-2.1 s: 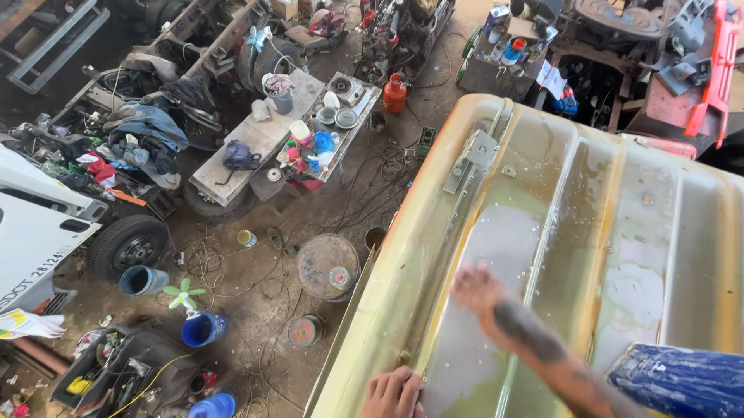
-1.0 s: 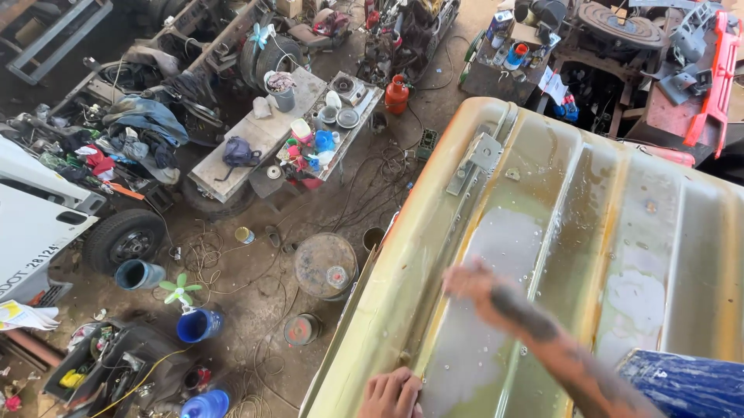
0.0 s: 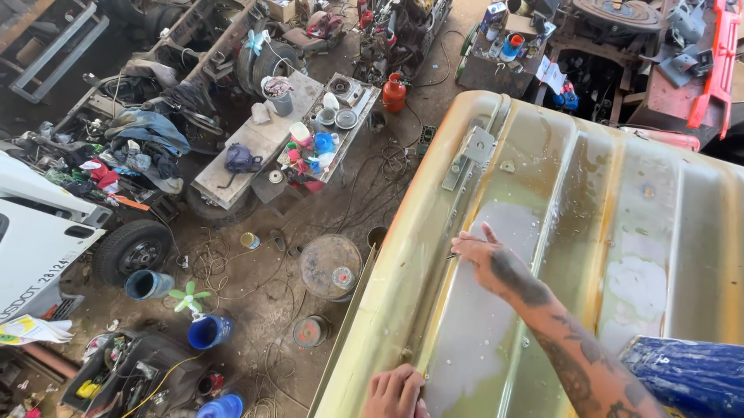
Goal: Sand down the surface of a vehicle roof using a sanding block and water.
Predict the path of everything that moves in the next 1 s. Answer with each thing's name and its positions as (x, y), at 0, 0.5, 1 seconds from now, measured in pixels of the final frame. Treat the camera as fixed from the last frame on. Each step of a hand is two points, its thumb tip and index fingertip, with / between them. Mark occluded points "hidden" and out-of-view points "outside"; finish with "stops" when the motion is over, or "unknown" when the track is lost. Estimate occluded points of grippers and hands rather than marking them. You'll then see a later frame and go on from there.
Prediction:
left hand: (416, 399)/(418, 379) (416, 394)/(417, 375) (411, 383)/(413, 377)
right hand: (466, 269)/(447, 265) (471, 270)/(449, 261) (472, 290)/(448, 280)

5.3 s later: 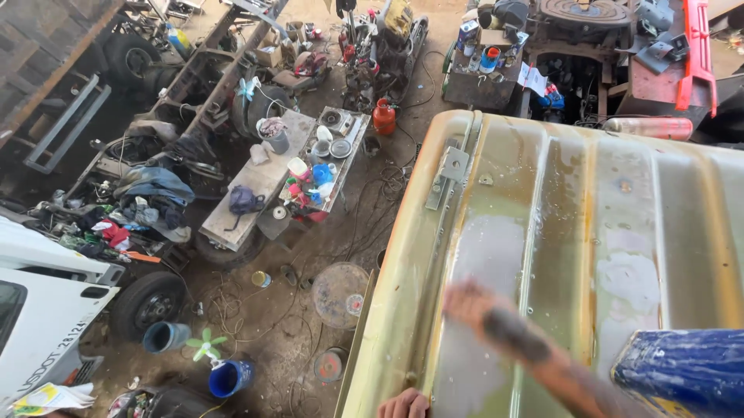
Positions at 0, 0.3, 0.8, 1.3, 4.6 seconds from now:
small black sandpaper block: hidden hidden hidden (447, 294) (463, 378)
right hand: (471, 289)/(452, 280) (458, 348)/(438, 339) (467, 325)/(446, 317) (462, 317)/(441, 310) unknown

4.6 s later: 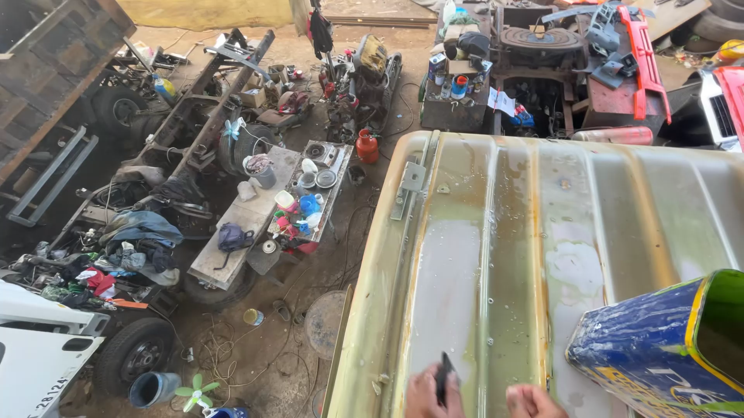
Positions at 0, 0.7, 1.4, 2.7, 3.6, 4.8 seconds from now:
small black sandpaper block: (444, 377) (405, 314) (408, 307) (417, 283) (416, 262) (421, 257)
left hand: (460, 378)/(450, 372) (413, 312)/(404, 314) (413, 310)/(409, 310) (421, 283)/(420, 284) (417, 283)/(415, 286) (424, 275)/(422, 270)

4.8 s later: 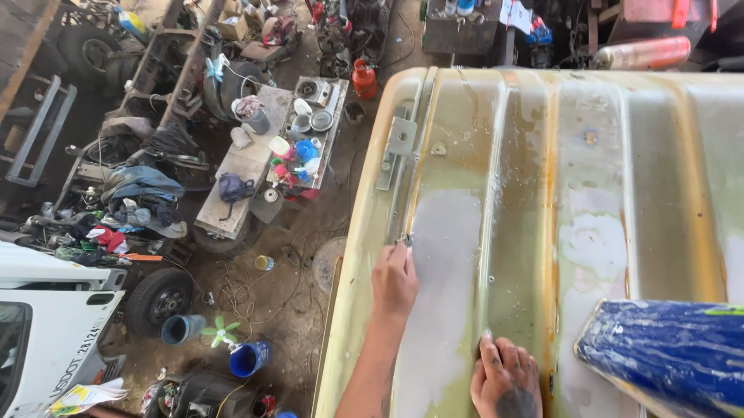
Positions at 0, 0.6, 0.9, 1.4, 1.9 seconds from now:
small black sandpaper block: (405, 242) (401, 269) (406, 252) (408, 253) (410, 215)
left hand: (408, 263)/(406, 256) (408, 271)/(406, 260) (409, 258)/(408, 251) (413, 256)/(411, 247) (412, 234)/(411, 228)

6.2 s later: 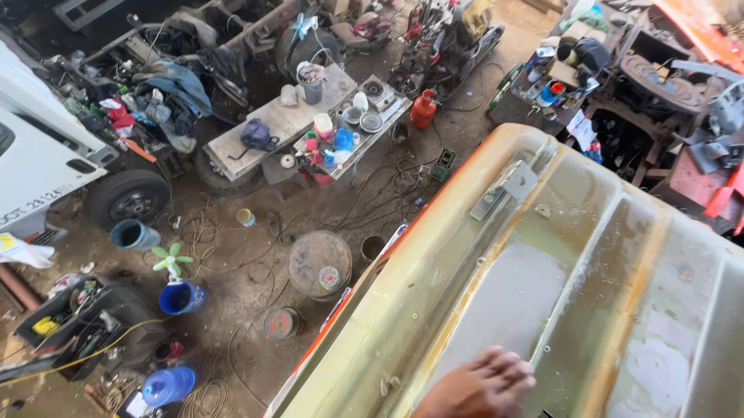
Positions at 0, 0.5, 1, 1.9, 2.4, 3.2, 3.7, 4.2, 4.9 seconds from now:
small black sandpaper block: hidden hidden outside (454, 354) (453, 344) (454, 325) (450, 334) (451, 328) (470, 303)
left hand: (510, 403)/(520, 374) (452, 390)/(448, 356) outside (463, 372)/(452, 371) (457, 355)/(450, 350) (458, 335)/(444, 329) (451, 343)/(433, 359) (454, 333)/(441, 348) (468, 314)/(453, 326)

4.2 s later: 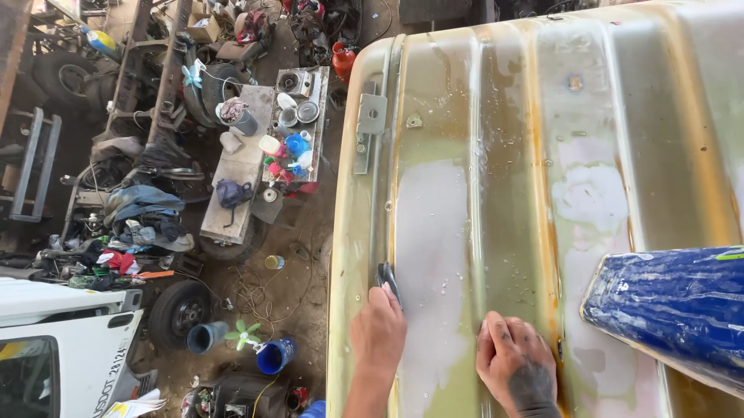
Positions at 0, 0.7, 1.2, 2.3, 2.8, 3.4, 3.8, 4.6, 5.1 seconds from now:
small black sandpaper block: (387, 280) (389, 247) (389, 251) (388, 204) (389, 223) (388, 218) (386, 208) (389, 241) (389, 248)
left hand: (390, 283)/(390, 302) (391, 259)/(388, 276) (393, 253)/(388, 269) (390, 224)/(387, 240) (392, 236)/(386, 248) (390, 235)/(385, 249) (387, 231)/(384, 245) (389, 253)/(384, 265) (389, 248)/(389, 263)

